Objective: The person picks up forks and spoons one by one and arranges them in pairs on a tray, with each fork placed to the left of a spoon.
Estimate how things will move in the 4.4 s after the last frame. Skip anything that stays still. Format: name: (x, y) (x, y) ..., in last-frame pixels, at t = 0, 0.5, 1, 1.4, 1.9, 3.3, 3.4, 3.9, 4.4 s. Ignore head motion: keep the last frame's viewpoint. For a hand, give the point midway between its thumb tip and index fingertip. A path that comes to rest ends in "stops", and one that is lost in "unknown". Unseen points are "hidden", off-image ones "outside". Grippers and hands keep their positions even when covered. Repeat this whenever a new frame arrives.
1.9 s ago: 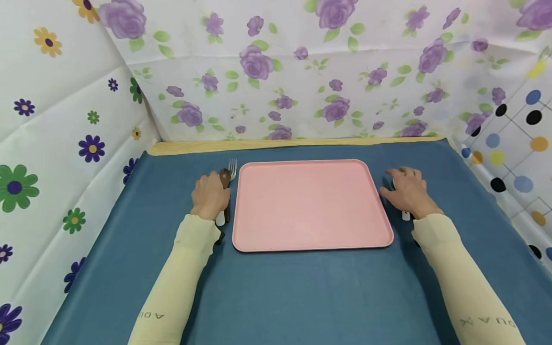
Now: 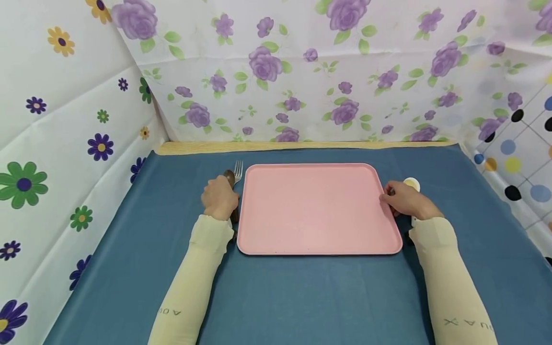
white plastic fork: hidden (224, 209) (224, 206) (224, 207) (222, 207) (217, 195) (215, 195) (219, 193) (225, 193)
left hand: (233, 193) (220, 189) (218, 194) (219, 198) (218, 200) (213, 193) (214, 192) (220, 189) (225, 191)

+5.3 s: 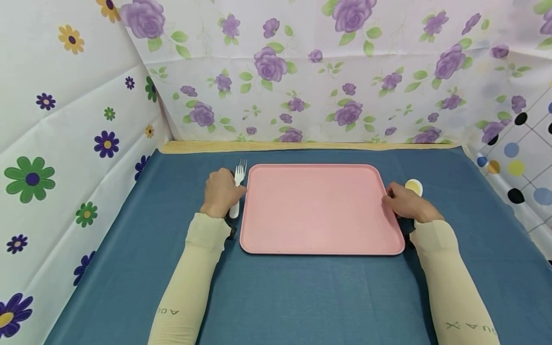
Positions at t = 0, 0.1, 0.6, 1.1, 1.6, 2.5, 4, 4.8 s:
white plastic fork: (236, 192) (237, 192) (244, 193) (247, 192) (250, 193) (254, 196) (258, 200) (258, 201)
left hand: (235, 189) (236, 188) (243, 190) (245, 191) (249, 191) (254, 193) (258, 197) (257, 197)

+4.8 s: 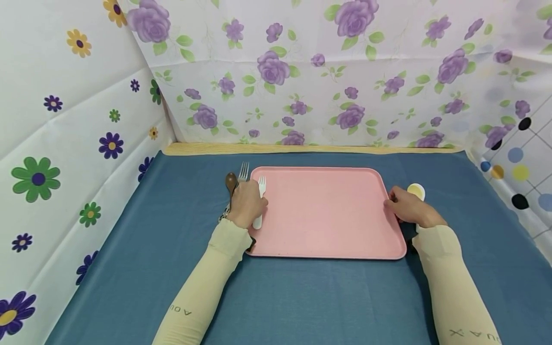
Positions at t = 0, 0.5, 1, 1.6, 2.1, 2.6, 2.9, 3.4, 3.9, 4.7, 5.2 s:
left hand: (259, 199) (259, 200) (258, 205) (259, 203) (261, 203) (256, 193) (248, 190) (239, 188) (234, 194) (229, 197) (229, 196)

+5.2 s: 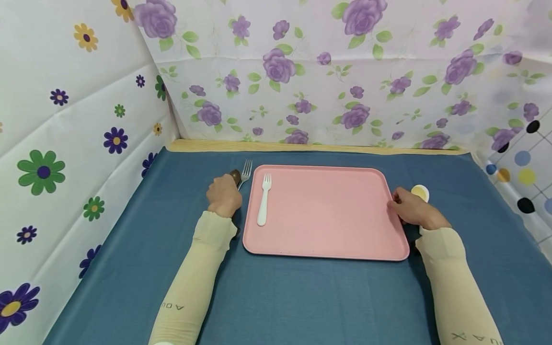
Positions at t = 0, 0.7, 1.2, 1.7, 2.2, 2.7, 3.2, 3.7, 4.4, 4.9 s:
brown wooden spoon: (233, 192) (236, 188) (242, 186) (247, 185) (253, 187) (258, 187) (263, 189) (267, 190) (277, 193) (279, 193)
left hand: (232, 194) (236, 191) (243, 191) (247, 191) (253, 192) (256, 192) (260, 194) (265, 195) (273, 197) (276, 198)

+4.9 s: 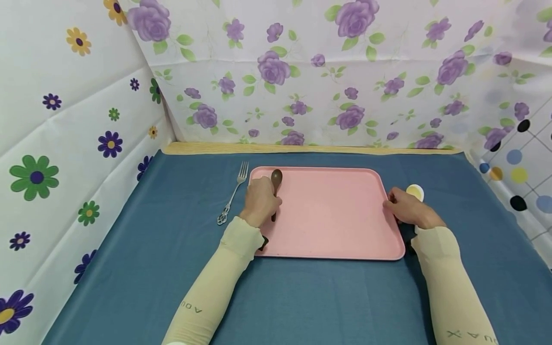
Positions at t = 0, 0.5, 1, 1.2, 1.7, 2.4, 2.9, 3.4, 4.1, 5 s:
left hand: (272, 199) (273, 199) (274, 198) (275, 198) (276, 198) (275, 200) (275, 201) (275, 201) (262, 191) (236, 190)

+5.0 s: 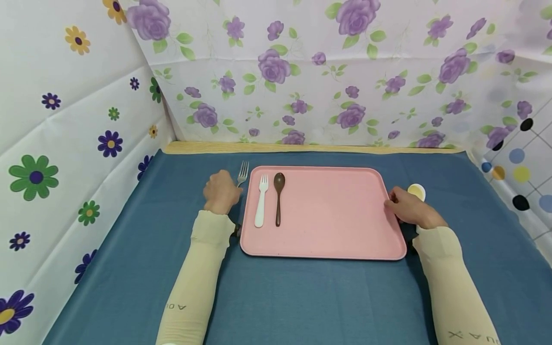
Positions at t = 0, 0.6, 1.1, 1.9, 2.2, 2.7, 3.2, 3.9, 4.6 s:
ornate metal fork: (235, 193) (234, 192) (234, 192) (234, 192) (235, 192) (235, 191) (236, 190) (239, 189) (247, 186)

